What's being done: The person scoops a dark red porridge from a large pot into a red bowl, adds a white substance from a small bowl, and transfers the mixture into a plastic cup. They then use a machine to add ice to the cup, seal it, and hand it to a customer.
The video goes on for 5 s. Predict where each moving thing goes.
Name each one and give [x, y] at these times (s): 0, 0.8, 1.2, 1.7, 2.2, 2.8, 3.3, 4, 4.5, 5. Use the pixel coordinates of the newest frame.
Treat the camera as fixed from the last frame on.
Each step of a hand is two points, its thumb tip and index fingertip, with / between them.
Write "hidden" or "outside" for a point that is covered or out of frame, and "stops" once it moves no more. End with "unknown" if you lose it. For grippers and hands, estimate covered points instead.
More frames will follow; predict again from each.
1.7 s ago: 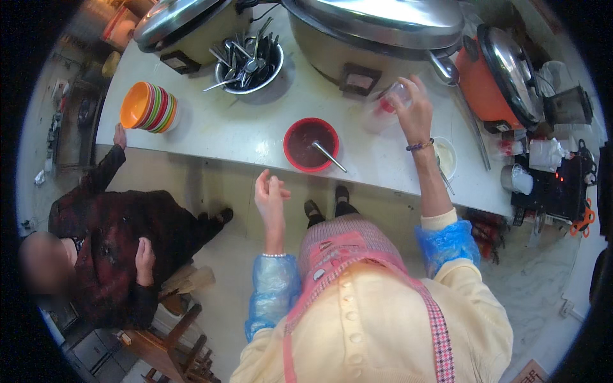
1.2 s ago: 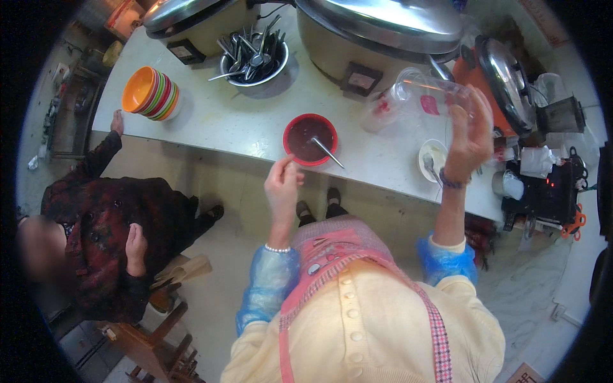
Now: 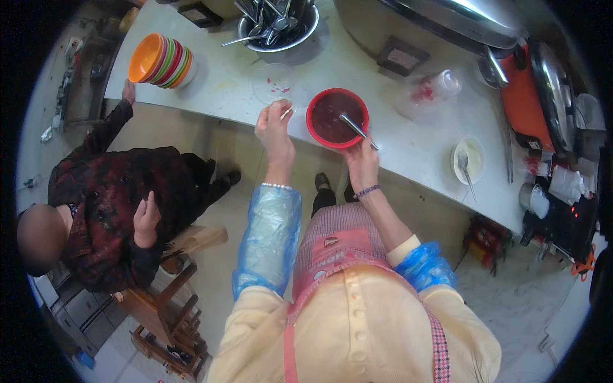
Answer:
clear plastic cup: [274, 96] [303, 83] [303, 83] [279, 88] [306, 110] [324, 96] [341, 84] [360, 120] [414, 178] [428, 173]
large steel pot lid: [465, 17] [465, 17] [465, 17] [465, 17] outside [498, 3] [527, 56] [541, 72] stops
left hand: [278, 104]/[281, 101] [300, 102]/[306, 101] [299, 103]/[304, 101] [277, 112]/[281, 112] [295, 141]/[299, 144] [313, 132]/[321, 137] [326, 114]/[336, 113] [334, 137]/[342, 140] [398, 179]/[395, 187] [416, 176]/[411, 185]
right hand: [368, 137]/[361, 128] [374, 117]/[365, 110] [375, 117]/[367, 109] [421, 156]/[412, 148] outside unknown

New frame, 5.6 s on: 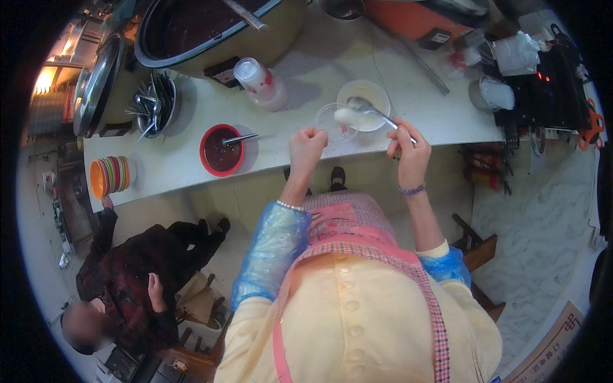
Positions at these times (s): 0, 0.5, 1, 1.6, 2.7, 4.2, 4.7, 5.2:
clear plastic cup: [338, 122] [303, 145] [299, 126] [289, 115] stops
small metal spoon: [375, 113] [362, 110] stops
sealed cup of porridge in a bag: hidden hidden hidden hidden [577, 82] [542, 42] [565, 54] hidden
left hand: [323, 135]/[323, 143] [296, 157]/[297, 167] [293, 143]/[296, 151] [273, 135]/[281, 137] [519, 166]/[517, 168] [542, 29]/[542, 31] unknown
right hand: [403, 125]/[396, 118] [383, 101]/[392, 81] [337, 79]/[349, 57] [460, 196]/[464, 186] unknown

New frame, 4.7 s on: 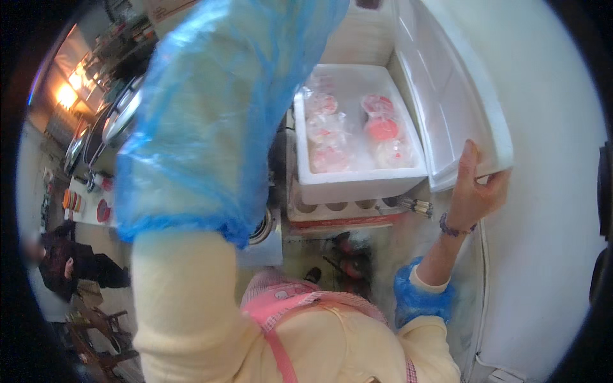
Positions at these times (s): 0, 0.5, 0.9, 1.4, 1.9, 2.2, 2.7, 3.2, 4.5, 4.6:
white foam box lid: [455, 96] [279, 142] [76, 267] hidden hidden hidden hidden hidden hidden hidden
sealed cup of porridge in a bag: [283, 68] [150, 70] [116, 220] [112, 265] [98, 263] [94, 264] [85, 267] [88, 266] [66, 206] [66, 206]
right hand: [465, 143]/[492, 142] [332, 182]/[329, 153] [141, 246]/[144, 229] [104, 261]/[101, 268] [89, 250]/[90, 257] [86, 249]/[88, 257] [94, 250]/[98, 257] [94, 248]/[97, 254] [100, 243]/[102, 247] [99, 254]/[101, 256]

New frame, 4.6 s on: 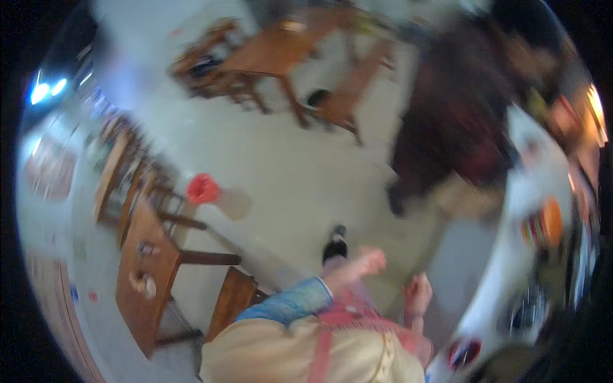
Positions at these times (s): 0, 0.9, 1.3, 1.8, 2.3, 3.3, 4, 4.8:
thin clear plastic bag: hidden hidden hidden hidden hidden [598, 192] [593, 207] hidden
left hand: [379, 252]/[382, 255] [373, 101]/[379, 106] [433, 84]/[437, 91] [482, 81]/[484, 81] [511, 61]/[515, 70] [567, 115]/[565, 120] [586, 158]/[584, 160] [596, 147]/[596, 152]
right hand: [424, 274]/[417, 283] [393, 100]/[388, 107] [435, 76]/[445, 80] [499, 68]/[495, 65] [511, 55]/[515, 54] [589, 179]/[587, 181] [584, 209]/[584, 210] [600, 158]/[601, 160]

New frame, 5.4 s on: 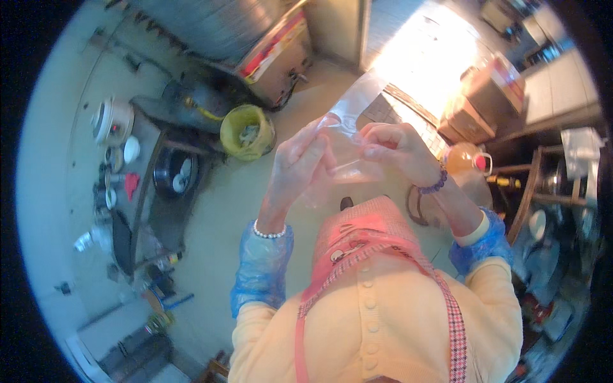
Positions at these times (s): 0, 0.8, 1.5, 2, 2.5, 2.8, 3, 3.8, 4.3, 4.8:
thin clear plastic bag: [347, 134] [195, 29] [143, 42] [134, 64] [108, 30] [111, 10] outside outside outside outside
left hand: [326, 139]/[335, 119] [244, 59]/[238, 62] [164, 64]/[170, 60] [166, 70]/[173, 62] [132, 44]/[137, 41] [132, 25]/[134, 23] [133, 12]/[130, 10] outside outside outside
right hand: [364, 155]/[362, 154] [244, 57]/[247, 49] [199, 30]/[196, 34] [173, 56]/[172, 57] outside unknown

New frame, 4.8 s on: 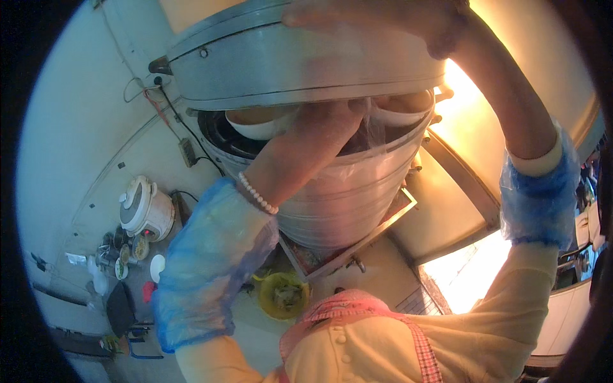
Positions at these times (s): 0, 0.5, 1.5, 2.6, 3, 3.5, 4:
thin clear plastic bag: [364, 129] [351, 137] outside hidden hidden hidden hidden
metal steamer lid: [306, 57] [260, 77] [144, 307] hidden hidden hidden hidden
brown egg: hidden hidden [194, 374] outside hidden hidden hidden
left hand: [345, 119]/[356, 103] [328, 113]/[334, 94] outside/[171, 374] unknown
right hand: [291, 3]/outside [281, 21]/outside [201, 347]/[183, 316] unknown

